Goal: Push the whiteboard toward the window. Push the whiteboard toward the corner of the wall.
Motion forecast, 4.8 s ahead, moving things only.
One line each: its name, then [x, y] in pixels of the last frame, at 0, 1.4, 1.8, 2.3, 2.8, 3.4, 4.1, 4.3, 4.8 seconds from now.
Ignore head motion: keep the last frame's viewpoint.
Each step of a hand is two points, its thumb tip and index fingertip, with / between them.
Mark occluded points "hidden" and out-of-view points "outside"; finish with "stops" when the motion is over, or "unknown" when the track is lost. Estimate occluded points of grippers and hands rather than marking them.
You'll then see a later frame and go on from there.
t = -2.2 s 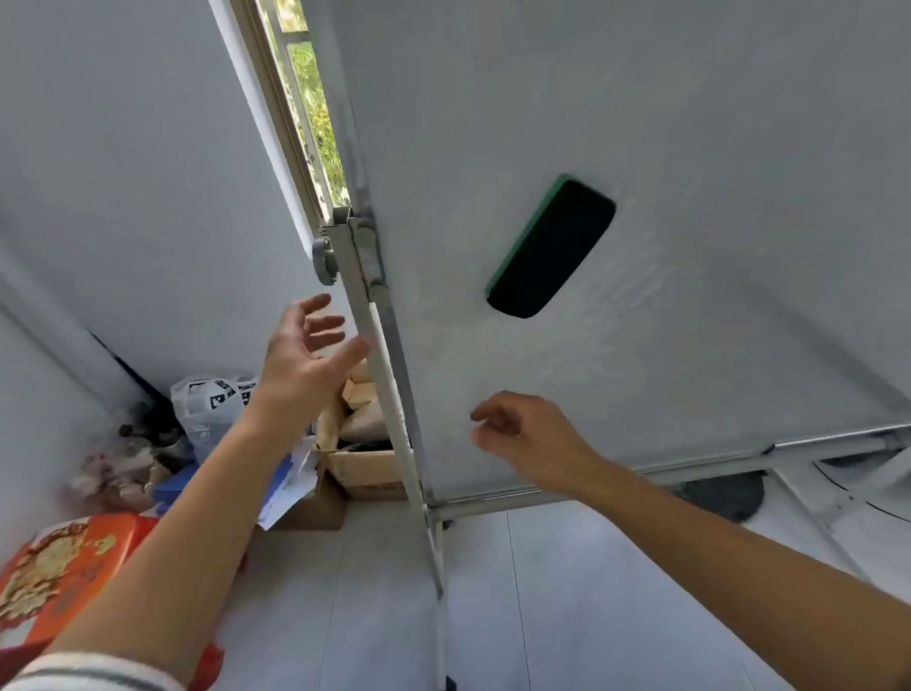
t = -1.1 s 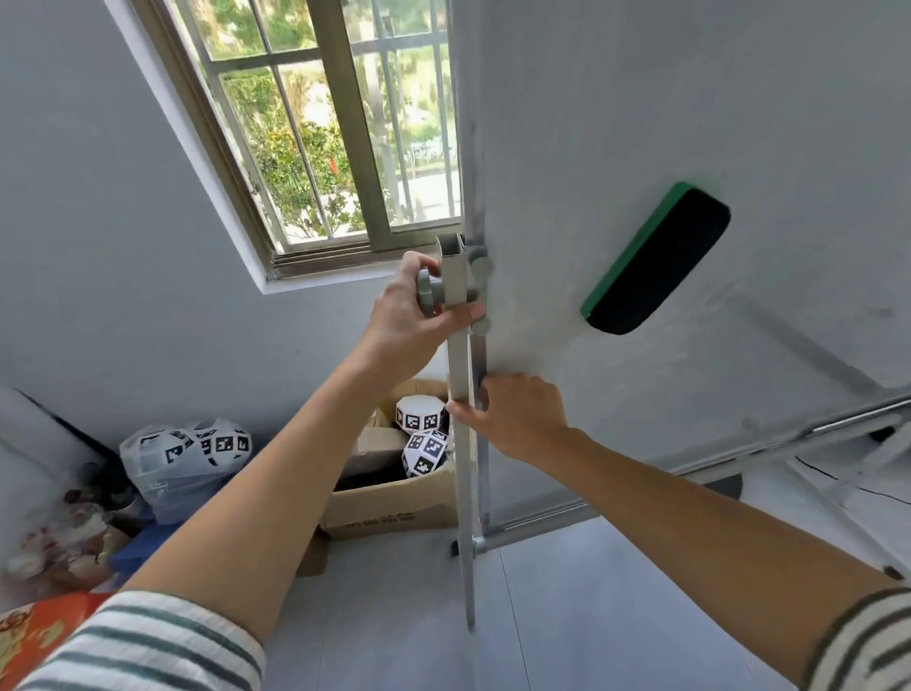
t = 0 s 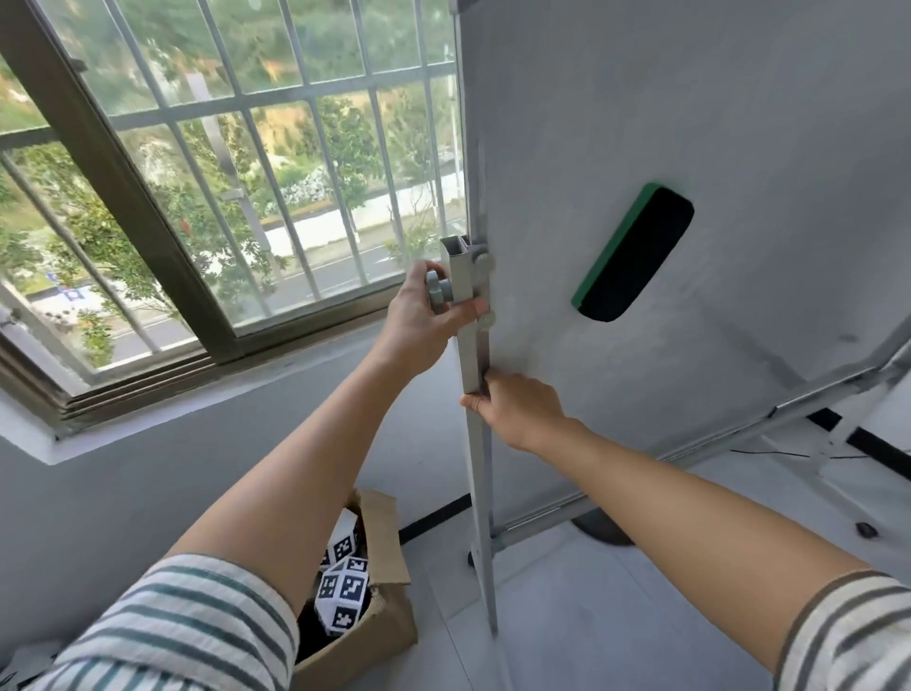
whiteboard on wheeled stand: [726, 214] [621, 263] [621, 263] [621, 263] [621, 263] outside outside outside outside
left hand: [488, 305]/[452, 283] [826, 609]/[824, 604] outside outside outside outside outside outside outside
right hand: [463, 392]/[486, 392] outside outside outside outside outside outside outside outside

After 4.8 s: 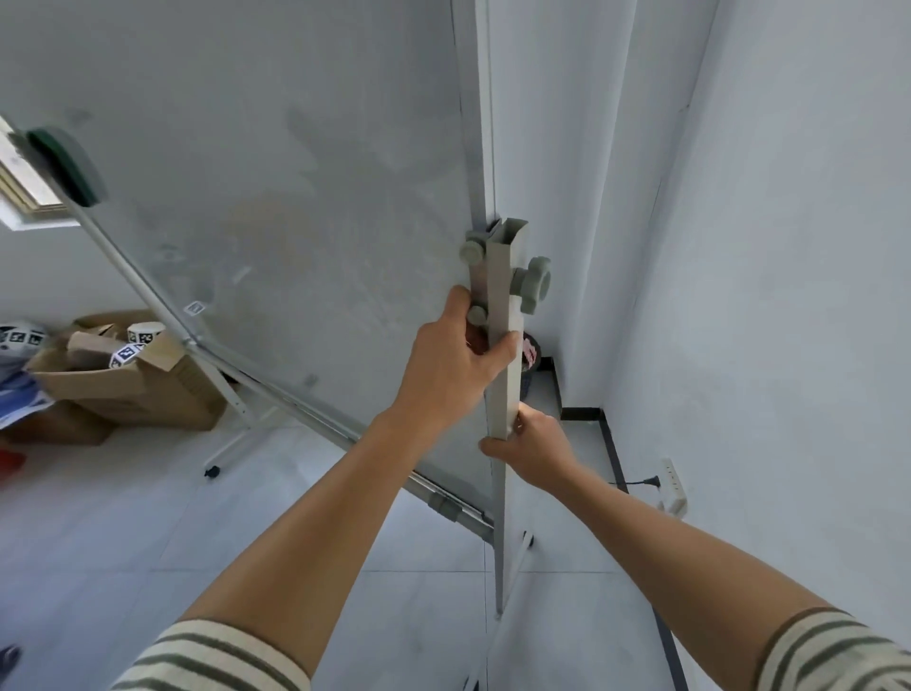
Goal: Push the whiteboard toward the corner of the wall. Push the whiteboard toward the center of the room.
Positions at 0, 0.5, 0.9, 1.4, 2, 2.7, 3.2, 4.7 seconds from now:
whiteboard on wheeled stand: [299, 199] [263, 285] [252, 440] outside hidden hidden hidden hidden
left hand: [522, 330]/[484, 316] [563, 583]/[502, 538] outside unknown
right hand: [481, 443]/[494, 424] [489, 639]/[514, 590] outside outside unknown

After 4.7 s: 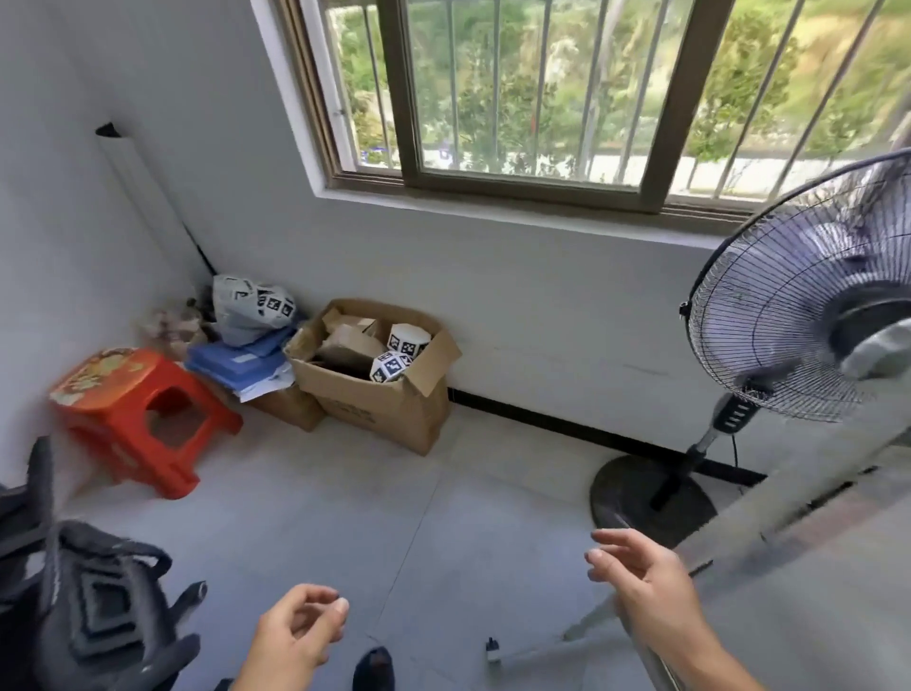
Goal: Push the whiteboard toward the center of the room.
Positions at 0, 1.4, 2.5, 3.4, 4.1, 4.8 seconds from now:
left hand: [342, 616]/[341, 615] [880, 285]/outside unknown
right hand: [592, 559]/[589, 544] [715, 497]/[788, 592] outside unknown

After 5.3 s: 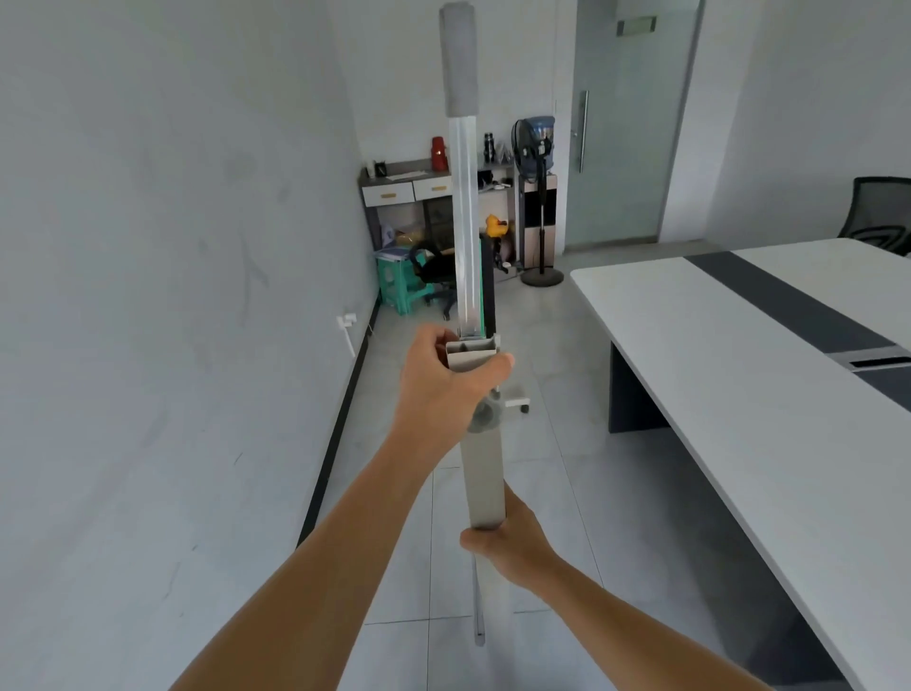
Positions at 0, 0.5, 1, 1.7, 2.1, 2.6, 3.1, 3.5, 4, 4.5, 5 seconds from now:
whiteboard on wheeled stand: [471, 299] [471, 218] [476, 167] [498, 151] [508, 137] [524, 128] [539, 121] [551, 113] [572, 111] [591, 107] [606, 103]
left hand: [511, 357]/[475, 340] [494, 252]/[474, 245] [498, 205]/[485, 202] [506, 165]/[499, 163] [514, 153]/[509, 153] [526, 141]/[523, 140] [543, 133]/[542, 131] [554, 126]/[554, 125] [572, 121]/[572, 119] [590, 116]/[591, 115] [604, 113]/[607, 111]
right hand: [464, 539]/[475, 506] [463, 387]/[470, 373] [472, 317]/[480, 309] [487, 246]/[494, 237] [495, 227]/[501, 224] [510, 204]/[515, 199] [527, 189]/[531, 185] [539, 179]/[543, 178] [558, 168]/[562, 168] [575, 161]/[578, 159] [590, 156]/[593, 156]

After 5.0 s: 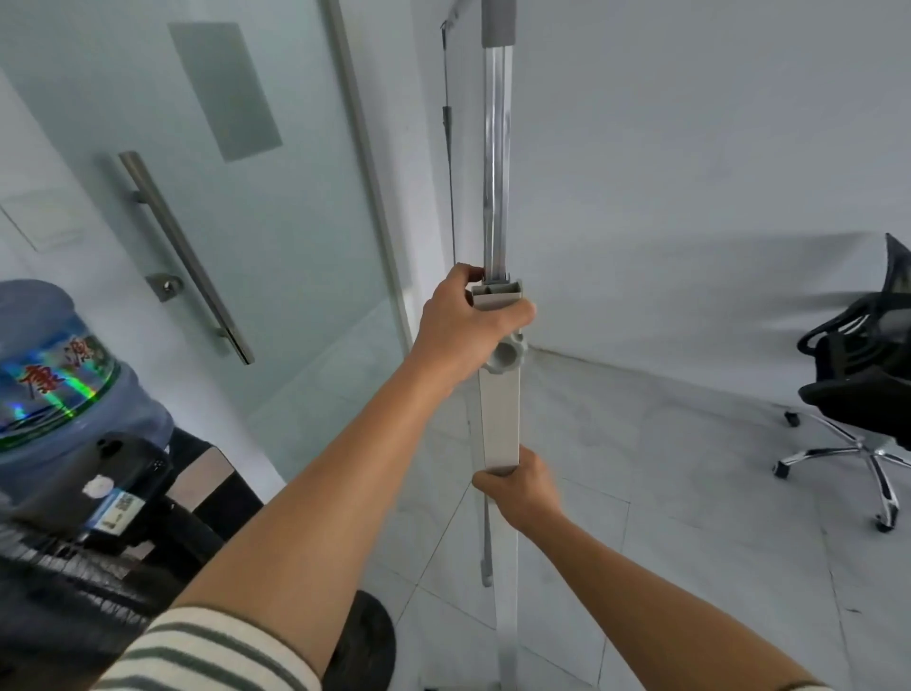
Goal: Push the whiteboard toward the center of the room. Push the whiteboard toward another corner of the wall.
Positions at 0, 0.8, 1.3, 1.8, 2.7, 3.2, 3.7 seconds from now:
whiteboard on wheeled stand: [481, 242] [426, 286] [373, 320] [481, 373] [329, 320] stops
left hand: [530, 307]/[504, 285] [445, 347]/[426, 331] [335, 389]/[330, 376] [419, 433]/[391, 421] [659, 430]/[656, 428] [621, 319]/[620, 318] [565, 272]/[564, 269]
right hand: [480, 481]/[495, 478] [415, 509]/[437, 481] [354, 549]/[383, 528] [612, 590]/[603, 578] [798, 441]/[792, 440] [732, 331]/[729, 330] [633, 264]/[631, 264]

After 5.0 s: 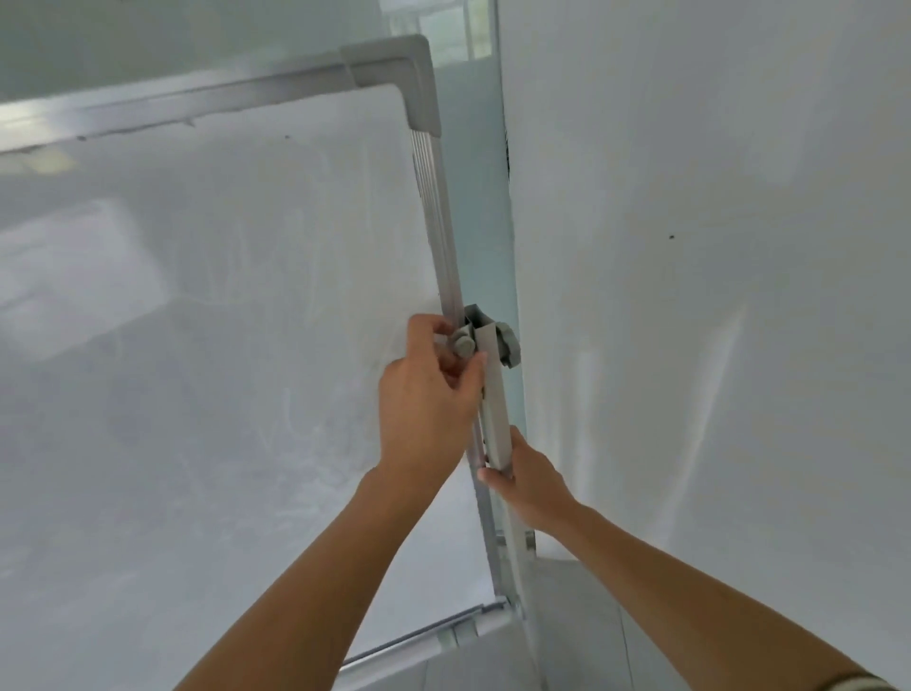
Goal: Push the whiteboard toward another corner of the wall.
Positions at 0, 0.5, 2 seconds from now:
whiteboard on wheeled stand: [199, 385] [78, 477] hidden
left hand: [483, 348]/[454, 328] [458, 432]/[438, 452] unknown
right hand: [474, 466]/[487, 441] [461, 548]/[496, 498] unknown

